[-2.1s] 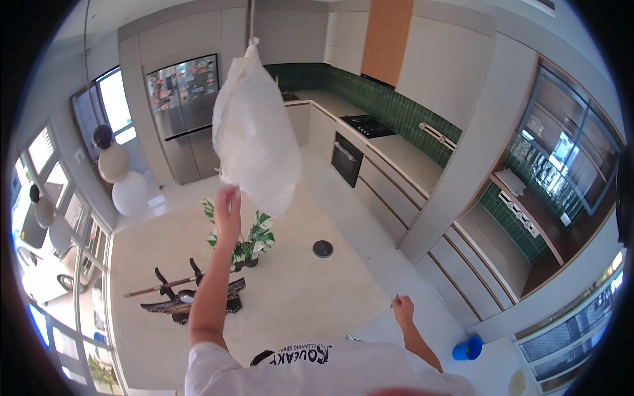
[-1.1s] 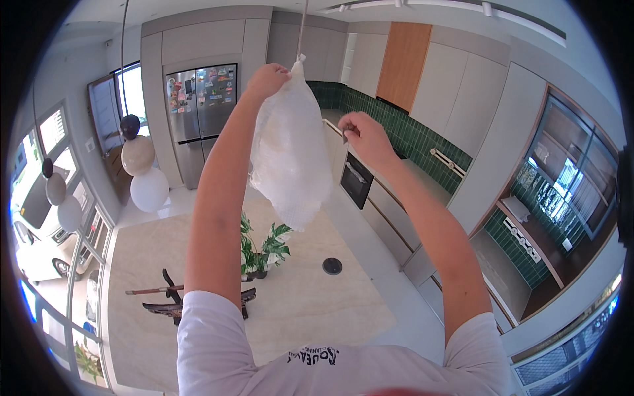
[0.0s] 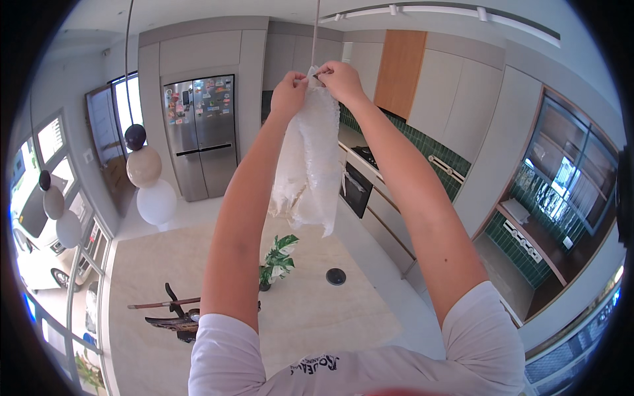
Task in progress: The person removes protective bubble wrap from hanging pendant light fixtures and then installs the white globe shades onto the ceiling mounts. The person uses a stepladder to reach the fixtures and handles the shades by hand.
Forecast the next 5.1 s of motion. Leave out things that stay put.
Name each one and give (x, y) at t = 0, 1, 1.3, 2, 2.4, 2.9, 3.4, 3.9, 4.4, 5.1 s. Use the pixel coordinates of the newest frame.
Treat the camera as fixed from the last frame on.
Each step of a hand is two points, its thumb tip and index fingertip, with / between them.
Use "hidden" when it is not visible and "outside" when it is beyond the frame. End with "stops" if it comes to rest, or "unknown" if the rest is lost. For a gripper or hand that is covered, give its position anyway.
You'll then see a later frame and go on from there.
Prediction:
white bubble wrap cover: (307, 153) (314, 155) (316, 155) (315, 156) (316, 158) (317, 155) (312, 160) (312, 160) (319, 163) (312, 165)
small metal cutter: (317, 75) (317, 72) (316, 73) (314, 76) (323, 80) (323, 80) (317, 77) (320, 78) (322, 84) (340, 81)
right hand: (321, 77)/(320, 74) (320, 74)/(317, 72) (318, 76)/(316, 75) (317, 77)/(316, 75) (327, 80)/(324, 80) (326, 79)/(323, 78) (319, 80)/(318, 80) (324, 81)/(323, 82) (326, 82)/(326, 84) (342, 73)/(336, 72)

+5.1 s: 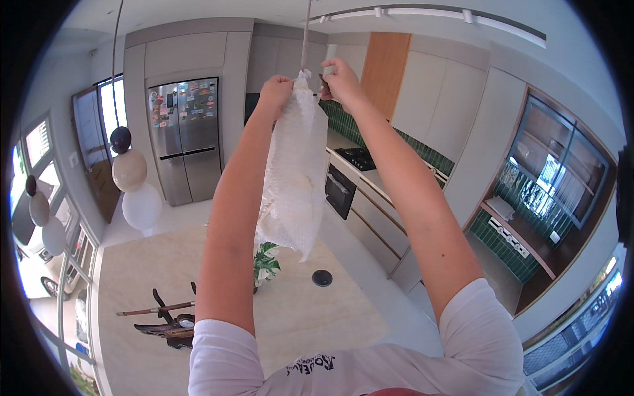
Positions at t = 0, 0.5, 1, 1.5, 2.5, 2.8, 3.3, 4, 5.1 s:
small metal cutter: (323, 82) (314, 84) (315, 85) (315, 87) hidden hidden hidden (308, 85) (308, 83)
left hand: (293, 82)/(292, 84) (294, 83)/(299, 86) (308, 91)/(308, 94) (303, 99)/(297, 92) (304, 103)/(294, 93) (310, 96)/(298, 84) (305, 89)/(297, 85) (296, 82)/(293, 84) (287, 70)/(284, 74)
right hand: (326, 74)/(320, 74) (310, 88)/(302, 85) (314, 90)/(310, 88) (324, 91)/(319, 91) (319, 96)/(315, 99) (318, 79)/(318, 83) (322, 78)/(320, 79) (306, 89)/(309, 90) (308, 84)/(305, 83)

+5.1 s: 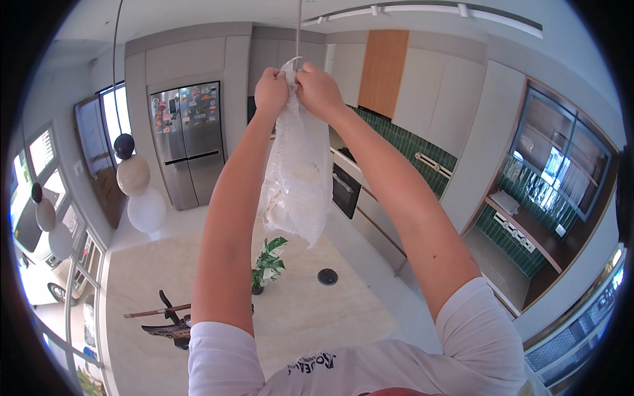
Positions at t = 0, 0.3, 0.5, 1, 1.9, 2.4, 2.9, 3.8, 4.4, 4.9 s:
small metal cutter: (303, 85) (303, 84) (307, 86) (311, 83) (306, 83) (312, 87) (315, 86) (316, 79) (306, 84) (305, 86)
left hand: (283, 73)/(280, 77) (282, 73)/(279, 76) (281, 74)/(278, 77) (295, 79)/(297, 83) (295, 78)/(291, 80) (293, 77)/(288, 80) (281, 81)/(279, 85) (282, 83)/(290, 84) (282, 91)/(281, 92) (293, 89)/(292, 89)
right hand: (303, 86)/(300, 84) (306, 87)/(303, 86) (306, 88)/(305, 86) (308, 88)/(314, 85) (306, 85)/(307, 85) (310, 86)/(310, 84) (309, 87)/(312, 86) (319, 77)/(312, 75) (302, 89)/(303, 85) (302, 92)/(307, 85)

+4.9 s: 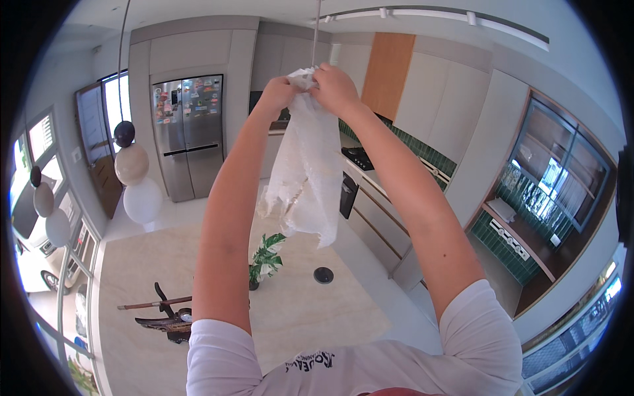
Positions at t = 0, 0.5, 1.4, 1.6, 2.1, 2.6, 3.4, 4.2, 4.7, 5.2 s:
small metal cutter: (316, 83) (325, 80) (318, 80) (318, 81) (318, 75) (313, 89) (315, 94) (328, 87) (310, 82) (319, 85)
left hand: (303, 86)/(302, 85) (305, 83)/(301, 81) (311, 86)/(309, 81) (310, 85)/(303, 81) (305, 86)/(298, 84) (304, 86)/(300, 84) (309, 84)/(305, 84) (294, 76)/(294, 77) (286, 76)/(284, 76) (284, 96)/(273, 86)
right hand: (313, 89)/(317, 82) (318, 87)/(322, 84) (319, 83)/(318, 81) (319, 82)/(317, 81) (323, 80)/(321, 67) (314, 83)/(317, 81) (318, 84)/(318, 84) (327, 79)/(323, 77) (307, 87)/(309, 85) (316, 84)/(313, 84)

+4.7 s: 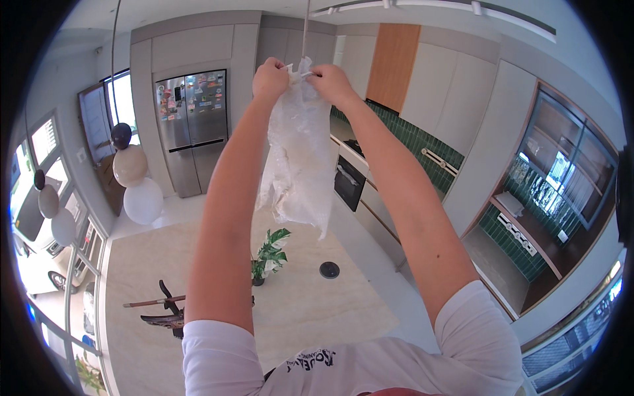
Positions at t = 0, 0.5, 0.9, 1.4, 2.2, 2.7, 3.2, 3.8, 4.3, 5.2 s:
white bubble wrap cover: (298, 150) (299, 151) (300, 154) (295, 148) (304, 153) (316, 151) (301, 150) (304, 141) (317, 142) (305, 143)
small metal cutter: (310, 74) (320, 77) (323, 77) (319, 76) (324, 79) (331, 74) (325, 89) (321, 77) (340, 78) hidden
left hand: (285, 68)/(283, 69) (284, 89)/(273, 80) (287, 83)/(285, 84) (279, 79)/(271, 75) (292, 67)/(286, 69) (306, 87)/(309, 92) (308, 92)/(315, 91) (296, 83)/(293, 79) (312, 77)/(312, 67) (297, 70)/(295, 63)
right hand: (307, 79)/(309, 78) (316, 76)/(314, 76) (307, 85)/(318, 86) (313, 85)/(316, 87) (321, 86)/(319, 83) (328, 79)/(329, 76) (313, 94)/(315, 82) (319, 82)/(319, 82) (338, 80)/(336, 77) (314, 82)/(315, 80)

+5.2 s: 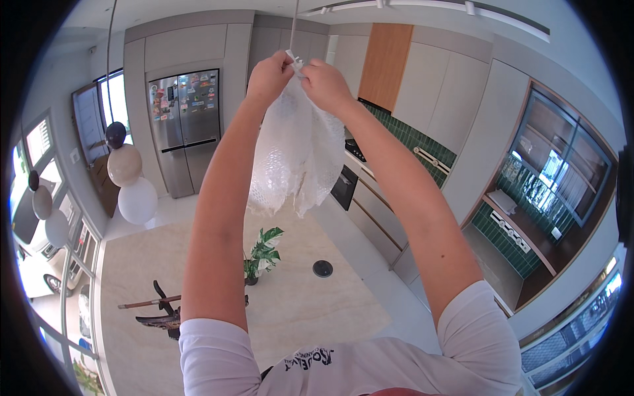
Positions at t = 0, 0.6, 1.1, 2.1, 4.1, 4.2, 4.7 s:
left hand: (289, 69)/(287, 62) (291, 72)/(292, 68) (291, 79)/(291, 78) (295, 66)/(293, 65) (269, 102)/(272, 95) (265, 102)/(269, 95) (260, 104)/(261, 109)
right hand: (305, 81)/(306, 79) (308, 88)/(309, 87) (301, 90)/(306, 88) (306, 79)/(305, 83) (303, 100)/(307, 102) (302, 104)/(305, 104) (302, 108)/(304, 110)

